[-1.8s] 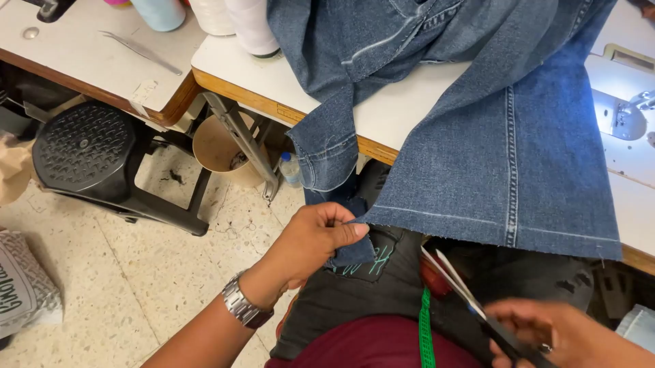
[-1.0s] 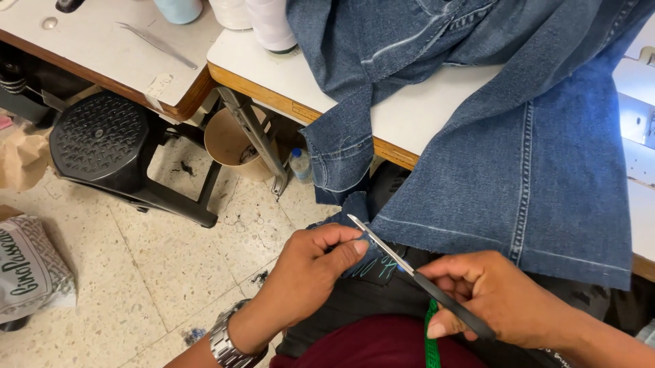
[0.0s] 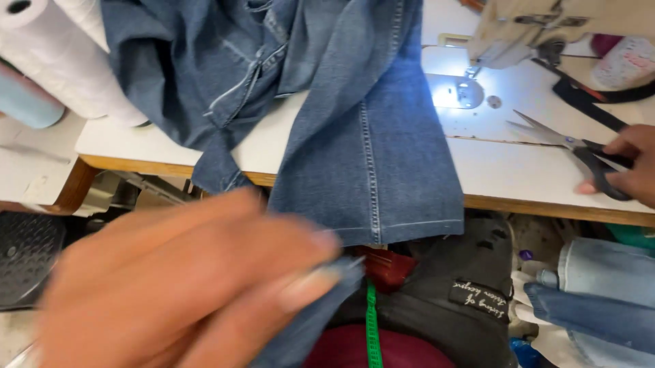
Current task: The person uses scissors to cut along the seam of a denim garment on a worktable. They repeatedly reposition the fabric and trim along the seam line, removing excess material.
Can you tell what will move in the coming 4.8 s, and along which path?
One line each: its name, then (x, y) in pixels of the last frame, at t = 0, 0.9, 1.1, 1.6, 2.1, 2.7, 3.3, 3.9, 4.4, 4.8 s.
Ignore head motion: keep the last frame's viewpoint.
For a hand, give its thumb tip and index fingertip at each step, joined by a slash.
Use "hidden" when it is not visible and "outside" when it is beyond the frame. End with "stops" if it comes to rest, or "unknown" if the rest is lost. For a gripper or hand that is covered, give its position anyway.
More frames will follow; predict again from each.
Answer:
black and blue handled scissors: (407, 215) (574, 131) (574, 131) (574, 131) (574, 131) (574, 131) (574, 131) (573, 140) (593, 263) (526, 288)
blue denim jeans: (302, 92) (302, 69) (273, 64) (295, 76) stops
denim leg cuff piece: (312, 317) (612, 217) (588, 221) (490, 195) (445, 178) (422, 149) (433, 124) (426, 142) stops
left hand: (272, 288)/(277, 276) (429, 174)/(423, 146) (349, 159)/(351, 140) (524, 173)/(524, 107) (460, 109)/(446, 100) (418, 74)/(423, 38) (469, 197)/(465, 156) (493, 212)/(498, 202) (490, 205)/(492, 201) (489, 208)/(492, 203)

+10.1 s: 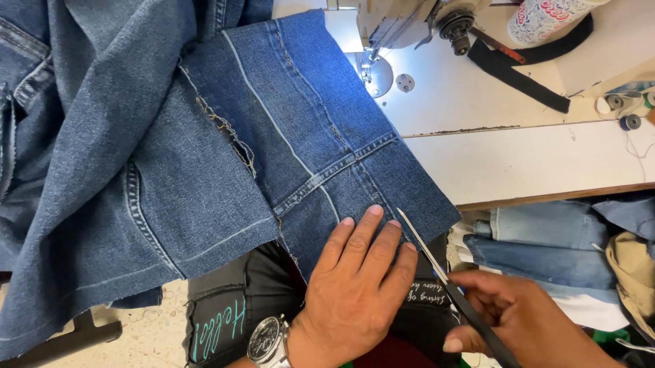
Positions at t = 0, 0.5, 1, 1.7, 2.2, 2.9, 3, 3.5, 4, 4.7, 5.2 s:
black and blue handled scissors: (450, 286) (451, 290) (452, 295) (441, 289) (439, 285) (449, 294) (441, 286) (436, 282) (466, 317) (485, 323) (483, 321)
denim leg cuff piece: (326, 163) (329, 169) (336, 178) (340, 186) (343, 196) (344, 201) (346, 202) (347, 206) (357, 212) (365, 217) (362, 220)
left hand: (406, 266)/(412, 251) (411, 274)/(416, 262) (414, 291)/(419, 276) (420, 305)/(424, 295) (430, 315)/(427, 307) (427, 329)/(427, 315) (428, 328)/(428, 317) (424, 335)/(424, 325) (415, 322)/(417, 311) (423, 318)/(431, 308) (426, 328)/(435, 315)
right hand: (436, 333)/(429, 289) (435, 331)/(431, 290) (437, 339)/(429, 300) (431, 341)/(428, 303) (429, 331)/(419, 289) (436, 339)/(433, 306) (432, 334)/(424, 295) (423, 331)/(422, 301) (459, 360)/(443, 322) outside/(454, 337) outside/(465, 340)

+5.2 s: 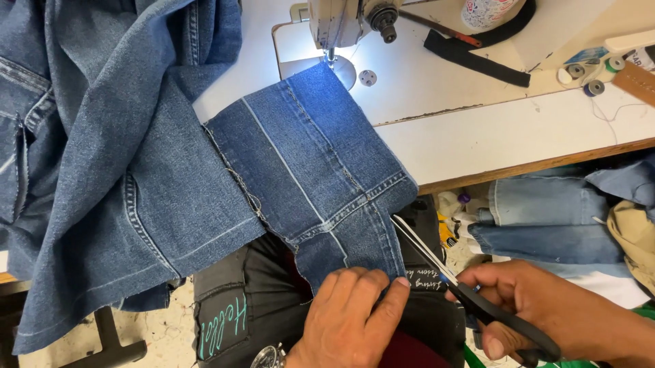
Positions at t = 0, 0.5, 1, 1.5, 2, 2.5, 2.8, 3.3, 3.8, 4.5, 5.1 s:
black and blue handled scissors: (461, 289) (453, 281) (422, 254) (430, 257) (432, 268) (425, 271) (417, 259) (416, 267) (418, 266) (415, 262) (414, 252)
denim leg cuff piece: (327, 200) (327, 200) (329, 206) (328, 204) (325, 204) (311, 178) stops
left hand: (394, 294)/(402, 280) (398, 295)/(405, 280) (403, 295)/(407, 286) (396, 295)/(401, 286) (389, 296)/(392, 281) (352, 219)/(361, 204) (355, 224)/(362, 207) (355, 225)/(363, 210) (357, 224)/(362, 212) stops
right hand: (469, 339)/(448, 312) (454, 328)/(438, 307) (423, 309)/(404, 270) (425, 312)/(412, 265) (424, 318)/(412, 275) (413, 317)/(417, 263) (404, 310)/(412, 251) (403, 311)/(398, 270) (404, 309)/(396, 275) (401, 304)/(397, 269) (401, 294)/(396, 258)

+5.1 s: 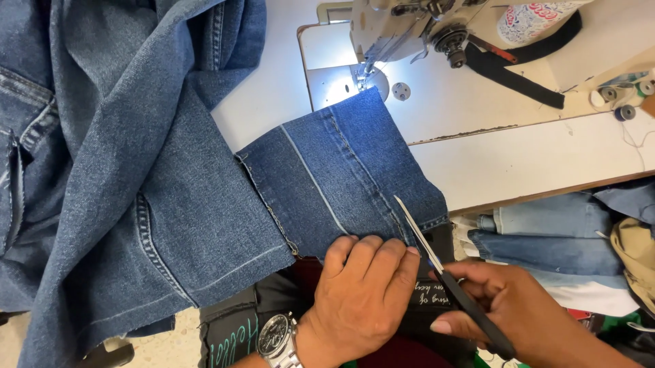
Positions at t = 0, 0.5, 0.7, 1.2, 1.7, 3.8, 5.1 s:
black and blue handled scissors: (444, 276) (437, 262) (433, 246) (434, 239) (430, 222) (442, 260) (426, 328)
denim leg cuff piece: (350, 206) (352, 206) (355, 207) (353, 208) (356, 205) (312, 119) (295, 218)
left hand: (411, 263)/(413, 251) (413, 262)/(415, 257) (414, 265)/(414, 262) (409, 270)/(413, 263) (407, 272)/(411, 265) (11, 31)/(96, 79) (292, 329)/(275, 296)
right hand: (433, 322)/(422, 280) (428, 309)/(417, 273) (425, 297)/(418, 271) (425, 286)/(420, 264) (419, 266)/(413, 243) outside/(411, 271) outside/(411, 321)

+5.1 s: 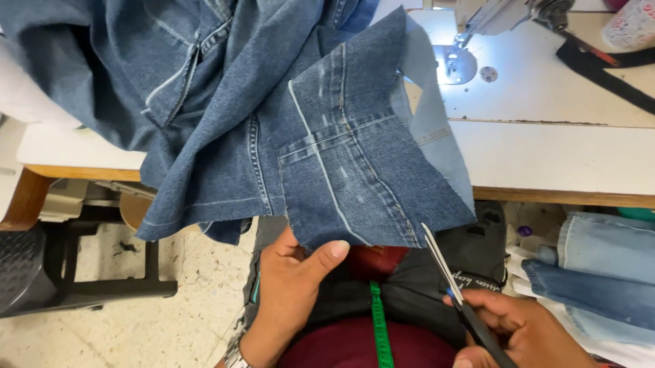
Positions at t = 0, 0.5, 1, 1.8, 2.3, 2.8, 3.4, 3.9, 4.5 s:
black and blue handled scissors: (461, 305) (464, 292) (460, 293) (457, 284) (455, 281) (449, 275) (437, 255) (436, 248) (439, 256)
denim leg cuff piece: (368, 153) (370, 148) (371, 146) (378, 151) (377, 151) (377, 156) (379, 162) (377, 167) (371, 164)
left hand: (344, 245)/(334, 219) (367, 233)/(361, 213) (366, 233)/(359, 217) (369, 243)/(366, 230) (365, 245)/(361, 229) (364, 252)/(358, 251) (363, 260)/(333, 272) (358, 267)/(350, 249) (355, 264)/(347, 244)
right hand: (456, 351)/(445, 298) (448, 340)/(441, 287) (446, 336)/(445, 292) (442, 331)/(442, 284) (437, 325)/(434, 279) (430, 323)/(426, 280) (419, 296)/(419, 269) (417, 290)/(416, 264) (424, 298)/(419, 264)

